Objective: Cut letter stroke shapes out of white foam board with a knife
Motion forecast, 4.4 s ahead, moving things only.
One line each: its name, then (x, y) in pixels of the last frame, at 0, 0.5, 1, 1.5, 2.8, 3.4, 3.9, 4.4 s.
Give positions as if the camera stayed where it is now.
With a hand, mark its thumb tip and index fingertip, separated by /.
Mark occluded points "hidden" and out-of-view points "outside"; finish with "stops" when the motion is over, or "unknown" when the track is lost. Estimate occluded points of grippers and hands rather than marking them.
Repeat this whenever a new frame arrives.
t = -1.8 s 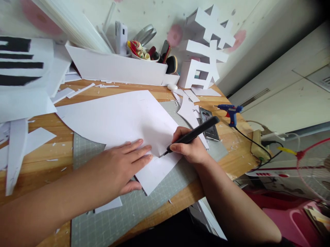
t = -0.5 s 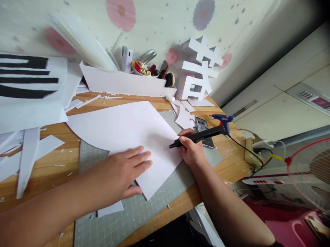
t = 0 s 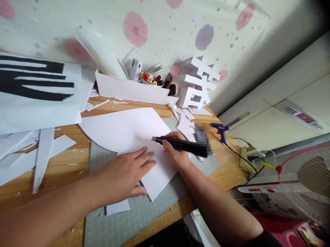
black utility knife: (181, 145) (179, 145) (179, 146) (178, 147) (184, 162) (191, 172) (196, 183) (210, 205)
right hand: (162, 141)/(166, 138) (159, 142)/(162, 139) (159, 143)/(162, 140) (159, 143)/(162, 140) (166, 156)/(168, 154) (173, 164)/(174, 162) (178, 172)/(179, 172) (186, 188)/(188, 188)

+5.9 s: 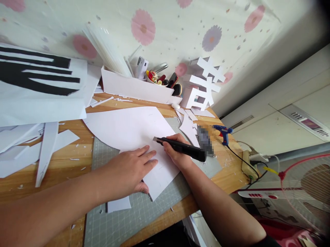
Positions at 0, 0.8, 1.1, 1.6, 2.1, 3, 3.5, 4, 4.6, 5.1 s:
black utility knife: (181, 148) (184, 156) (188, 161) (190, 171) (197, 184) (221, 212) (190, 145) (184, 146) (184, 151) (187, 156)
left hand: (146, 191)/(155, 162) (145, 189)/(155, 161) (145, 190)/(155, 161) (145, 188)/(155, 161) (145, 188)/(155, 162) (145, 185)/(154, 161) (150, 185)/(157, 158) (150, 186)/(157, 157) (151, 183)/(157, 156) (151, 183)/(158, 156)
right hand: (162, 143)/(165, 141) (166, 150)/(167, 149) (168, 155)/(170, 154) (172, 161)/(174, 162) (179, 172)/(181, 173) (195, 192)/(197, 189) (171, 141)/(171, 136) (166, 142)/(166, 137) (167, 146)/(167, 142) (170, 151)/(169, 146)

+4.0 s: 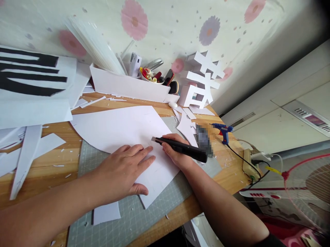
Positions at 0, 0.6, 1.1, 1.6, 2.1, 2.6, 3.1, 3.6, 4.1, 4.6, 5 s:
black utility knife: (181, 148) (180, 153) (184, 159) (188, 167) (193, 175) (200, 185) (213, 204) (214, 210) (219, 203) (185, 131) (175, 126)
left hand: (145, 190)/(153, 159) (146, 188)/(153, 158) (147, 187)/(153, 158) (147, 186)/(153, 159) (146, 186)/(152, 159) (147, 185)/(153, 158) (148, 185)/(153, 157) (147, 184)/(152, 157) (145, 182)/(152, 158) (144, 185)/(153, 158) (148, 190)/(152, 159)
right hand: (162, 144)/(162, 138) (162, 148)/(162, 143) (166, 153)/(165, 148) (170, 161)/(168, 156) (174, 166)/(172, 162) (179, 174)/(178, 171) (188, 189)/(187, 182) (190, 193)/(189, 188) (193, 187)/(192, 179) (166, 132)/(165, 129) (158, 127)/(163, 132)

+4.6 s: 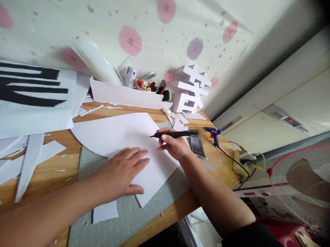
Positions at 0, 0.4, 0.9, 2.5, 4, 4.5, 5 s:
black utility knife: (176, 134) (168, 131) (168, 132) (173, 131) (171, 147) (176, 155) (184, 166)
right hand: (159, 136)/(159, 133) (152, 132)/(157, 136) (150, 134)/(155, 138) (158, 130)/(162, 135) (152, 145)/(153, 143) (155, 151)/(157, 149) (163, 161)/(164, 158)

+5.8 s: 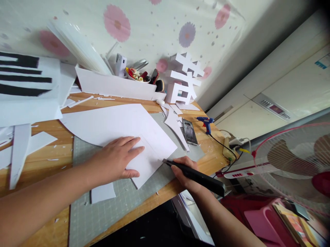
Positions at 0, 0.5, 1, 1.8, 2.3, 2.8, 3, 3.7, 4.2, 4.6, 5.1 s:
black utility knife: (194, 175) (194, 145) (191, 154) (172, 143) (173, 144) (176, 143) (179, 143) (185, 140) (188, 138) (189, 138) (191, 137)
large white foam board with curved edge: (127, 134) (127, 135) (120, 142) (120, 143) (120, 143) (119, 143) stops
left hand: (137, 171)/(143, 149) (137, 168)/(143, 152) (132, 163)/(141, 154) (130, 165)/(144, 157) (130, 165)/(143, 158) (130, 164)/(143, 158) (130, 164)/(142, 158) (130, 163)/(141, 158) stops
right hand: (172, 166)/(173, 165) (179, 140)/(180, 140) (172, 150)/(174, 144) (151, 148)/(156, 152) (151, 150)/(157, 152) (155, 148)/(161, 151) (158, 147)/(163, 151) (166, 145)/(170, 147) (171, 142)/(175, 145) (173, 141)/(176, 144) (175, 140)/(179, 143)

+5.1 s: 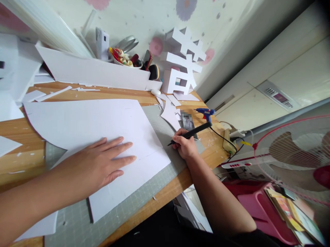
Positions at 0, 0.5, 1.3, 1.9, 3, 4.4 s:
black utility knife: (190, 133) (197, 138) (194, 158) (199, 152) (169, 145) (199, 145)
left hand: (120, 165)/(133, 159) (122, 166)/(133, 157) (119, 186)/(134, 155) (122, 188)/(135, 153) stops
right hand: (173, 137)/(177, 140) (178, 134)/(180, 138) (170, 155)/(172, 156) (188, 145)/(183, 150) (142, 150)/(150, 155) (179, 144)/(183, 150)

